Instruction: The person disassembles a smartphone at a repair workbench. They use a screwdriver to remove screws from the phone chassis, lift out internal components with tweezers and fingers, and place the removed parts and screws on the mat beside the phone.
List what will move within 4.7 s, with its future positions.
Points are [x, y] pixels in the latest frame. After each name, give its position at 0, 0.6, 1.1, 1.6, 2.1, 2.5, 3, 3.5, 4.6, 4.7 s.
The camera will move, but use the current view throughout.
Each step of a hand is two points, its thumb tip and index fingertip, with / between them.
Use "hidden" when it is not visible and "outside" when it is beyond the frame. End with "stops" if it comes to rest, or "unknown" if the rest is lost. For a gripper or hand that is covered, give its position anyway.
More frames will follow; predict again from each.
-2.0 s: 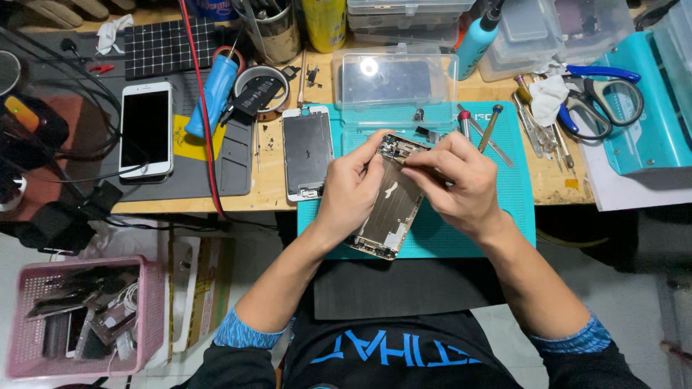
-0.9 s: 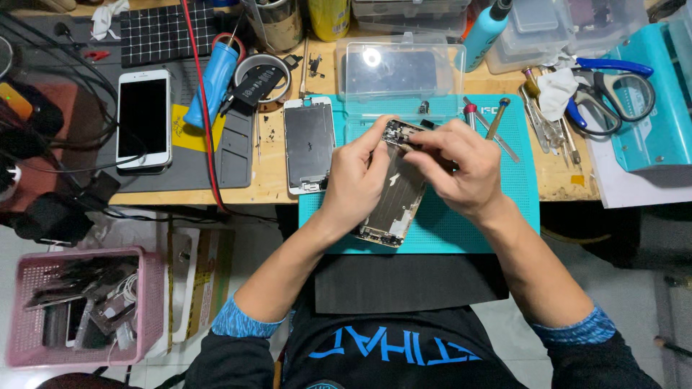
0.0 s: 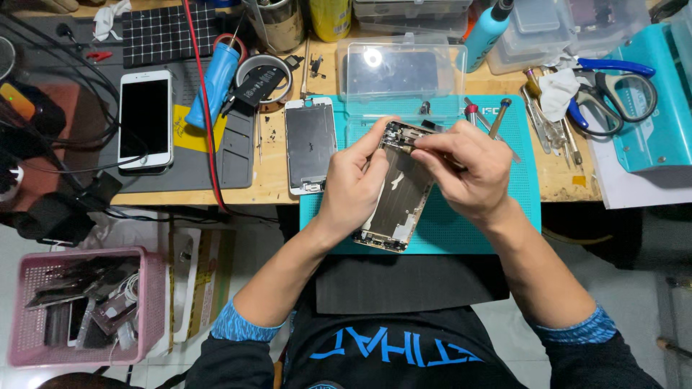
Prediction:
gold phone chassis: [398, 188] [395, 190] [389, 192] [387, 192] [382, 192] [362, 172] [321, 145] [327, 151] [317, 143] [317, 142]
brass precision screwdriver: [435, 156] [438, 160] [438, 162] [434, 162] [425, 163] [444, 145] [463, 131] [451, 129] [492, 91] [478, 103]
left hand: [383, 152]/[397, 117] [381, 156]/[398, 121] [378, 157]/[395, 122] [376, 155]/[394, 122] [369, 152]/[385, 125] [347, 133]/[359, 104] [304, 103]/[313, 72] [310, 113]/[318, 84] [300, 103]/[308, 70] [298, 105]/[306, 72]
right hand: [411, 150]/[420, 138] [414, 159]/[421, 145] [405, 163]/[415, 143] [404, 165]/[414, 144] [401, 163]/[407, 148] [435, 147]/[439, 137] [464, 128]/[465, 113] [442, 138]/[439, 131] [489, 86]/[473, 106] [474, 93]/[461, 114]

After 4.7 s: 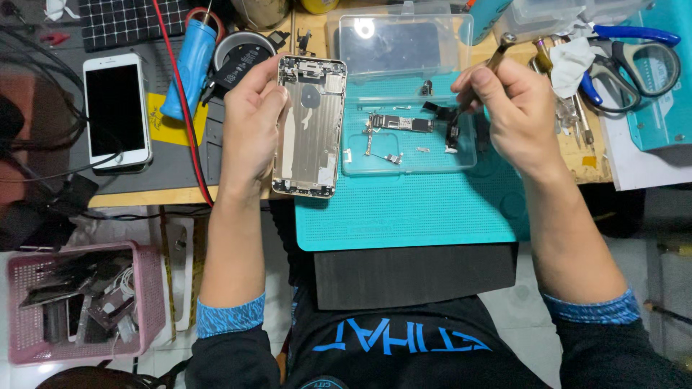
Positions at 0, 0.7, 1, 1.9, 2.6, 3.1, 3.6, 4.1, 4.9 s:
gold phone chassis: [309, 126] [309, 125] [305, 124] [300, 127] [322, 134] [301, 137] [314, 140] [314, 138] [316, 111]
brass precision screwdriver: [481, 78] [393, 122] [412, 94] hidden [509, 59] [516, 79] [498, 102] [477, 111] [365, 116]
phone logic board: [400, 124] [380, 123] [401, 106] hidden [383, 55] stops
left hand: [286, 87]/[293, 48] [286, 83]/[295, 47] [282, 81]/[289, 44] [277, 79]/[284, 39] [306, 87]/[313, 51] [277, 100]/[274, 58] [292, 110]/[311, 90] [293, 112]/[313, 97] [299, 74]/[308, 61]
right hand: [477, 67]/[462, 91] [400, 134]/[398, 115] [407, 115]/[413, 95] unknown

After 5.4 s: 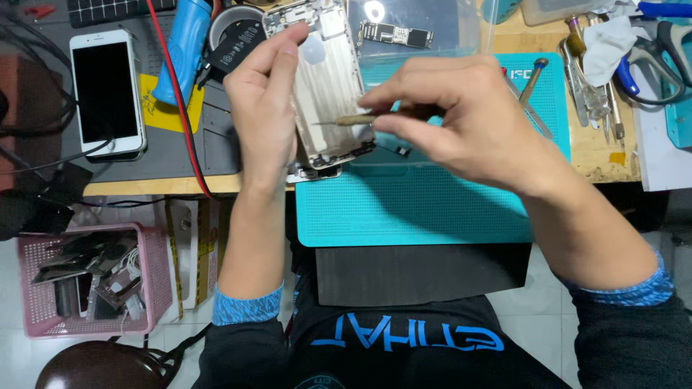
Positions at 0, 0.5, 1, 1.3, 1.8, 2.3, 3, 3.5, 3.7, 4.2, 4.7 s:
gold phone chassis: [322, 84] [310, 109] [327, 104] [326, 105] [318, 112] [357, 121] [329, 118] [313, 114] stops
brass precision screwdriver: [373, 118] [449, 112] [461, 106] [448, 118] [464, 105] [488, 119] [445, 136] [462, 131] [428, 145] [430, 112] [401, 128]
small metal part with thin cable: [401, 151] [401, 151] [401, 151] [401, 151] [401, 151] [401, 151] [401, 151] [401, 151] [401, 152] [393, 132] [394, 139]
left hand: [289, 42]/[300, 22] [285, 81]/[295, 55] [305, 80]/[318, 69] [304, 84]/[322, 77] [296, 93]/[314, 87] [337, 110]/[358, 98] [310, 103]/[327, 89] [290, 101]/[305, 84] stops
right hand: [383, 124]/[371, 102] [439, 119]/[432, 104] [445, 111]/[443, 98] [435, 123]/[433, 109] [448, 109]/[448, 96] [473, 122]/[471, 109] [451, 137]/[426, 123] [462, 138]/[443, 126] [425, 155]/[408, 141] [418, 127]/[411, 116] [402, 144]/[407, 135]

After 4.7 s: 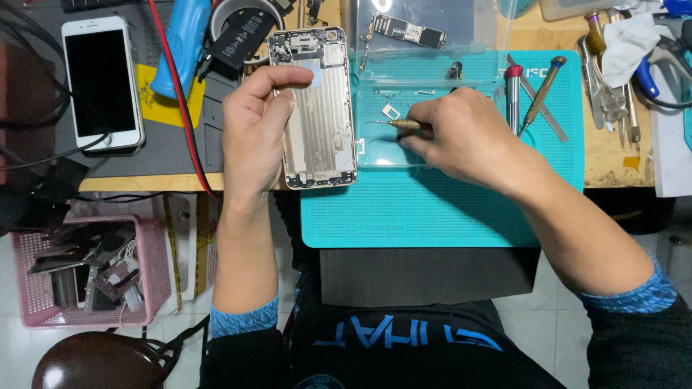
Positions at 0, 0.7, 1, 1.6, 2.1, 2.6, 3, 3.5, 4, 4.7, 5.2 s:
gold phone chassis: [315, 108] [325, 107] [332, 109] [337, 109] [367, 127] [409, 153] [410, 161] stops
brass precision screwdriver: [407, 124] [433, 105] [492, 80] [466, 119] [470, 119] [484, 140] [480, 147] [477, 150] [474, 154] stops
left hand: [292, 95]/[308, 76] [304, 92]/[320, 75] [311, 91]/[329, 75] [318, 89]/[333, 76] [370, 122]/[373, 104] [416, 157]/[417, 135] [413, 160]/[415, 146] [404, 155]/[410, 145] stops
right hand: [407, 141]/[413, 131] [424, 120]/[434, 114] [481, 88]/[478, 85] [452, 125]/[451, 109] [459, 122]/[455, 110] [470, 147]/[463, 130] [463, 155]/[458, 136] [461, 156]/[459, 137] [458, 162]/[455, 141] stops

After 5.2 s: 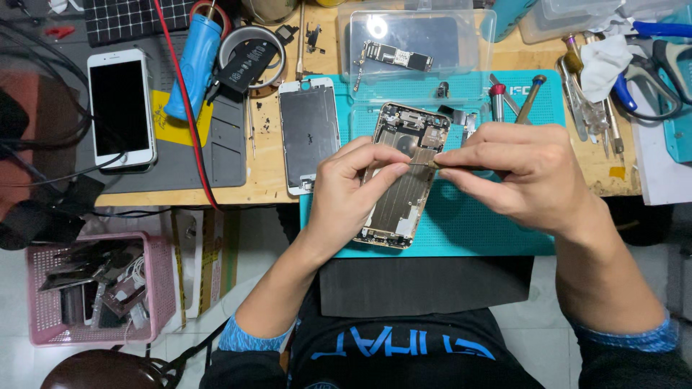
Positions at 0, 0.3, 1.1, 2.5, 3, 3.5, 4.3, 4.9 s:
brass precision screwdriver: [465, 168] [466, 167] [468, 155] [430, 155] [427, 153] [419, 153] [408, 157] [405, 167]
left hand: [401, 169]/[403, 161] [402, 169]/[404, 161] [383, 170]/[385, 130] [390, 172]/[388, 106] [387, 170]/[386, 104] [381, 158]/[378, 103] [371, 155]/[375, 114] [369, 150]/[374, 126]
right hand: [449, 174]/[445, 157] [450, 174]/[446, 158] [457, 161]/[453, 142] [431, 164]/[427, 144] [426, 163]/[421, 143] [415, 168]/[416, 144] [403, 167]/[406, 148] [398, 176]/[398, 155]

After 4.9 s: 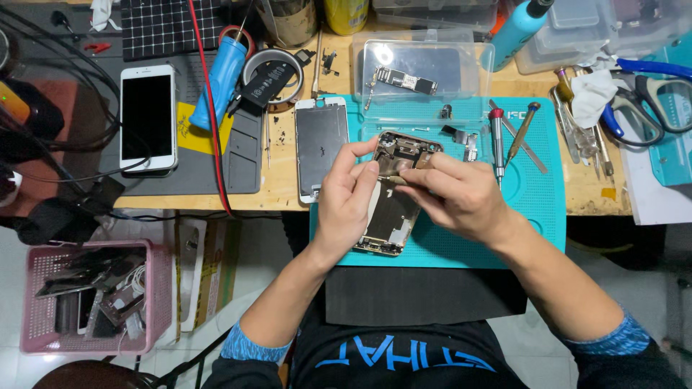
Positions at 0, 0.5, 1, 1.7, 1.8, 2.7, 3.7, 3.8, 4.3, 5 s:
gold phone chassis: [395, 193] [386, 196] [394, 203] [391, 212] [392, 211] [389, 217] [387, 214] [387, 214] [366, 186] [351, 165]
brass precision screwdriver: [409, 183] [460, 144] [437, 145] [421, 160] [419, 160] [419, 142] [417, 150] [417, 150] [477, 129] [489, 158]
left hand: [375, 166]/[380, 144] [368, 160]/[371, 150] [381, 168]/[388, 146] [383, 171]/[392, 147] [383, 172]/[392, 146] [389, 172]/[387, 160] [384, 175]/[380, 165] [385, 176]/[381, 163] [363, 143]/[358, 119] [327, 128]/[320, 80]
right hand: [402, 191]/[403, 171] [443, 147]/[449, 137] [419, 159]/[419, 146] [410, 167]/[406, 154] [412, 168]/[406, 153] [401, 167]/[412, 148] [400, 171]/[405, 166] [399, 170]/[404, 165] [466, 128]/[457, 127] [479, 161]/[476, 150]

